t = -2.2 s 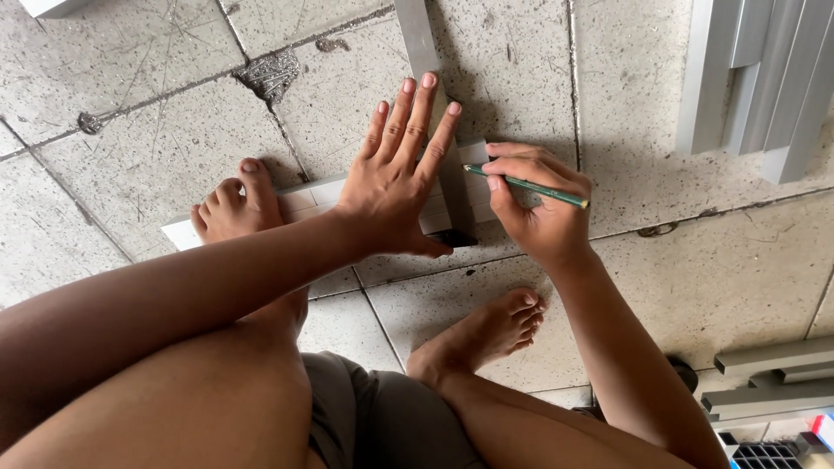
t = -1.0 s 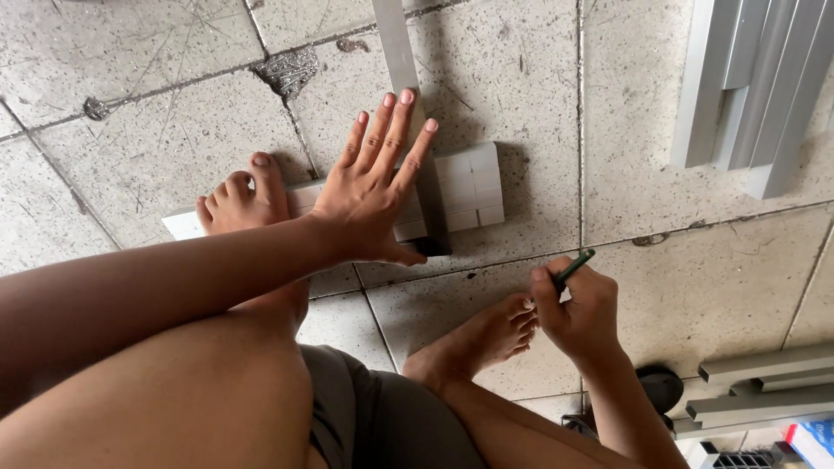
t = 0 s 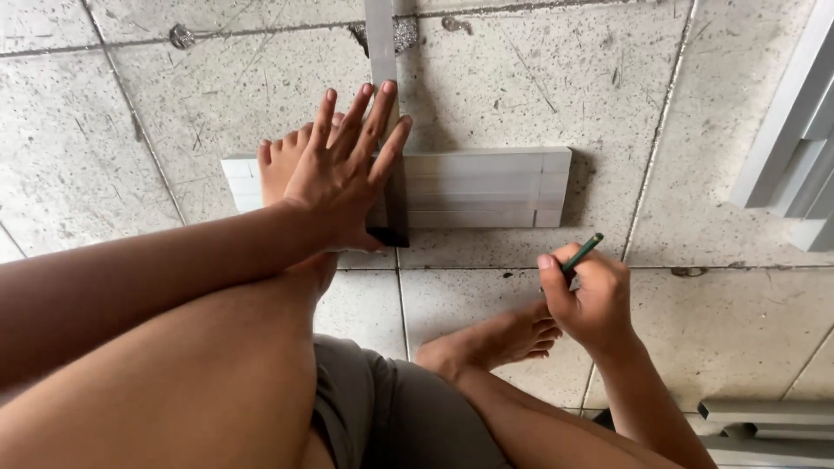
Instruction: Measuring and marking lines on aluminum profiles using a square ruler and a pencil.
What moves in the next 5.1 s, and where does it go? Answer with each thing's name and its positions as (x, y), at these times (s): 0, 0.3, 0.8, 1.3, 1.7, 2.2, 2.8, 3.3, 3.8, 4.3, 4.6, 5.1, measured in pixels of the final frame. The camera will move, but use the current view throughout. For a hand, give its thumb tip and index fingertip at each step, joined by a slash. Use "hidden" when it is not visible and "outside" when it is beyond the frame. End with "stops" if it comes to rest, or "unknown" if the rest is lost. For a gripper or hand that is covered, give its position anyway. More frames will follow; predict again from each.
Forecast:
green pencil: (576, 258) (589, 254) (496, 233) (433, 188) (422, 188) (419, 189) (414, 290) (533, 228) (468, 176) (471, 172) (444, 161) (454, 161)
steel square ruler with black handle: (386, 111) (369, 110) (364, 101) (359, 94) (361, 88) (365, 88) (368, 92) (373, 94) (376, 138) (298, 187) (148, 252) (188, 124)
bunch of aluminum profiles: (396, 182) (396, 182) (396, 182) (396, 182) (396, 182) (396, 182) (396, 182) (396, 182) (412, 178) (395, 175) (352, 160) (351, 161)
aluminum profile with dark marks: (396, 219) (396, 219) (396, 219) (396, 219) (396, 219) (396, 219) (396, 219) (396, 219) (412, 218) (391, 209) (355, 194) (352, 197)
left hand: (379, 246)/(407, 114) (363, 241)/(387, 120) (367, 243)/(383, 108) (371, 244)/(372, 108) (371, 240)/(376, 106) (375, 233)/(379, 109) (369, 223)/(384, 111) (374, 240)/(388, 112) (355, 192)/(386, 122) (310, 214)/(304, 160) (165, 236)/(148, 174) (253, 225)/(220, 100)
right hand: (544, 258)/(547, 280) (555, 253)/(557, 273) (468, 224)/(464, 216) (408, 185)/(404, 173) (399, 183)/(390, 173) (396, 183)/(387, 173) (403, 285)/(400, 277) (488, 217)/(492, 214) (454, 225)/(450, 166) (464, 216)/(440, 153) (442, 208)/(422, 155) (448, 205)/(431, 156)

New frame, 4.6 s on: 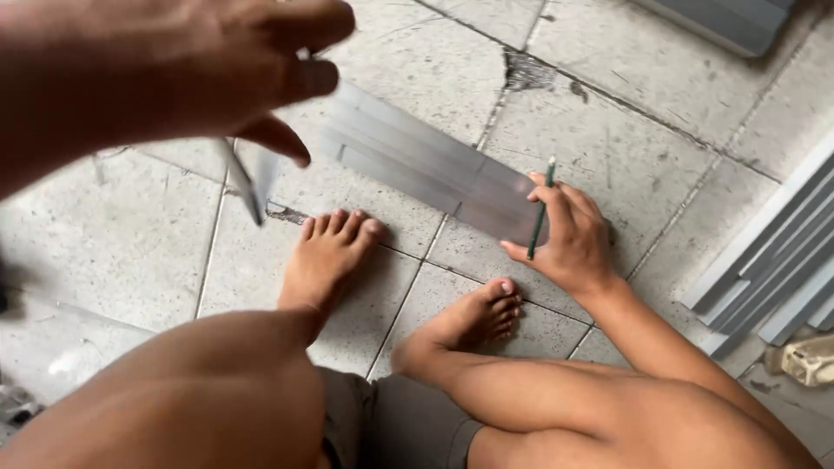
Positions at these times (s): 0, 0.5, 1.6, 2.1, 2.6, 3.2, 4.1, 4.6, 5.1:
green pencil: (541, 208) (554, 213) (612, 217) (762, 363) (628, 213) (469, 96) (460, 145) (435, 148) (420, 148)
steel square ruler with black handle: (265, 163) (312, 46) (334, 64) (333, 71) (246, 58) (356, 90) (381, 74) (382, 67) (383, 65)
bunch of aluminum profiles: (450, 165) (451, 163) (436, 148) stops
aluminum profile with dark marks: (439, 195) (436, 192) (423, 175) stops
left hand: (291, 156)/(314, 88) (317, 174)/(365, 47) (334, 160)/(362, 85) (325, 174)/(363, 94) (264, 109)/(298, 67) (352, 116)/(385, 104) (325, 210)/(374, 104) (319, 193)/(369, 86) (338, 212)/(356, 93)
right hand: (509, 241)/(533, 197) (519, 242)/(544, 202) (559, 233)/(594, 206) (587, 155)/(665, 144) (531, 114)/(557, 135) (439, 96)/(442, 96) (442, 139)/(436, 142) (417, 142)/(412, 146) (402, 143)/(397, 146)

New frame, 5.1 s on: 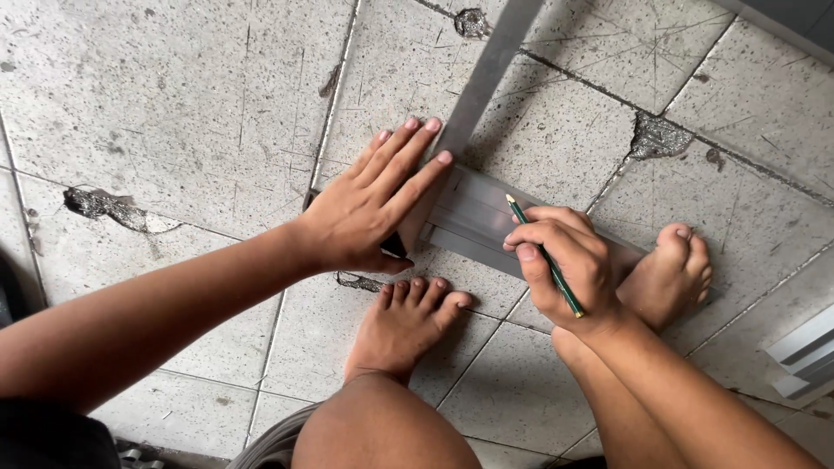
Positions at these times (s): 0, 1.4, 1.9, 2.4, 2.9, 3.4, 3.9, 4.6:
green pencil: (545, 255) (529, 251) (530, 244) (524, 243) (522, 243) (517, 239) stops
steel square ruler with black handle: (472, 104) (494, 114) stops
left hand: (408, 270)/(445, 152) (406, 258)/(470, 165) (406, 253)/(463, 164) (404, 254)/(467, 162) stops
right hand: (522, 248)/(510, 242) (508, 240)/(504, 212) (506, 235)/(500, 210) (500, 233)/(493, 213) (501, 232)/(492, 209) (495, 226)/(493, 202) stops

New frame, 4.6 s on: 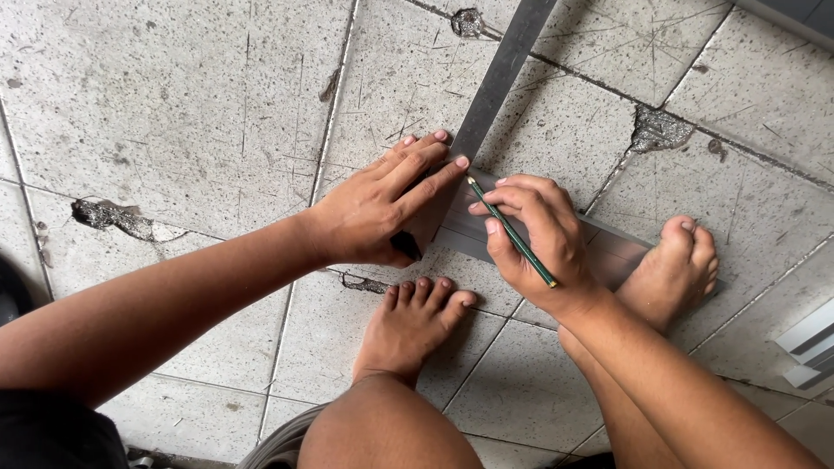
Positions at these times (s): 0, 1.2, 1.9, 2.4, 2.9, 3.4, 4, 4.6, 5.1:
green pencil: (512, 232) (510, 232) (514, 329) outside outside (638, 375) stops
steel square ruler with black handle: (485, 107) (484, 109) (461, 92) (314, 48) (338, 50) stops
bunch of aluminum profiles: (563, 236) (563, 236) (563, 236) (563, 236) (563, 236) (563, 236) (562, 229) (589, 222) (737, 78)
left hand: (401, 259)/(463, 162) (400, 255)/(463, 164) (400, 244)/(439, 144) (336, 202)/(327, 64) (411, 261)/(395, 182) (412, 225)/(402, 183) (414, 211)/(415, 183) (427, 190)/(425, 165) outside/(529, 37)
right hand: (492, 220)/(489, 196) (489, 219)/(486, 198) (490, 317)/(476, 298) (778, 339)/(793, 285) (558, 346)/(568, 333) (687, 328)/(699, 300) (692, 312)/(700, 282) (755, 321)/(760, 301) outside

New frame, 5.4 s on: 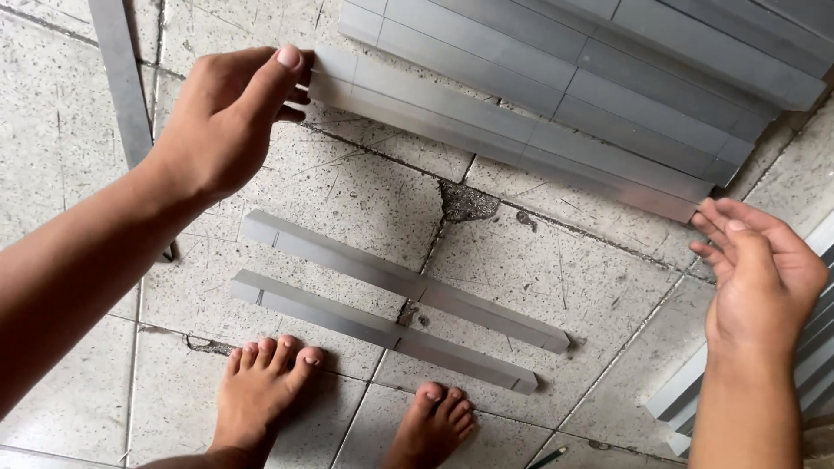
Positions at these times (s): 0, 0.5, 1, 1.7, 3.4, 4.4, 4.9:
bunch of aluminum profiles: (515, 135) (532, 122) (567, 64) (584, 59) (626, 21) outside outside
left hand: (292, 58)/(326, 84) (310, 15)/(346, 32) outside (291, 240)/(299, 196) (599, 33)/outside unknown
right hand: (730, 229)/(725, 208) (733, 214)/(725, 193) (807, 187)/(793, 168) (738, 359)/(758, 349) (671, 370)/(738, 369) (758, 81)/outside (759, 98)/outside

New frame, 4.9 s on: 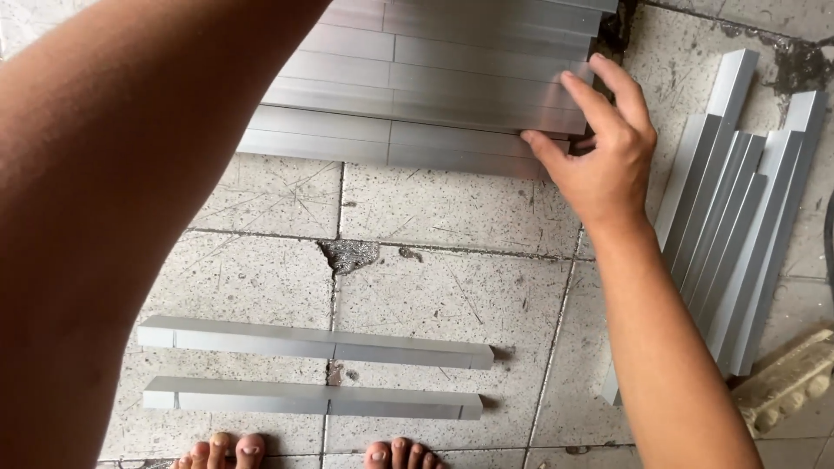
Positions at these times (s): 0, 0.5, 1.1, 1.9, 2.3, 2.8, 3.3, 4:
bunch of aluminum profiles: (388, 92) (358, 93) stops
pair of square aluminum tubes: (682, 208) (682, 208) (682, 208) (641, 232) (678, 224) outside (808, 286) (396, 328)
right hand: (523, 129)/(565, 77) (590, 190)/(634, 144) (616, 329)/(688, 316) (581, 334)/(645, 308) (631, 308)/(641, 328) (739, 280)/(781, 291) (582, 305)/(625, 303) (467, 403)/(463, 370)

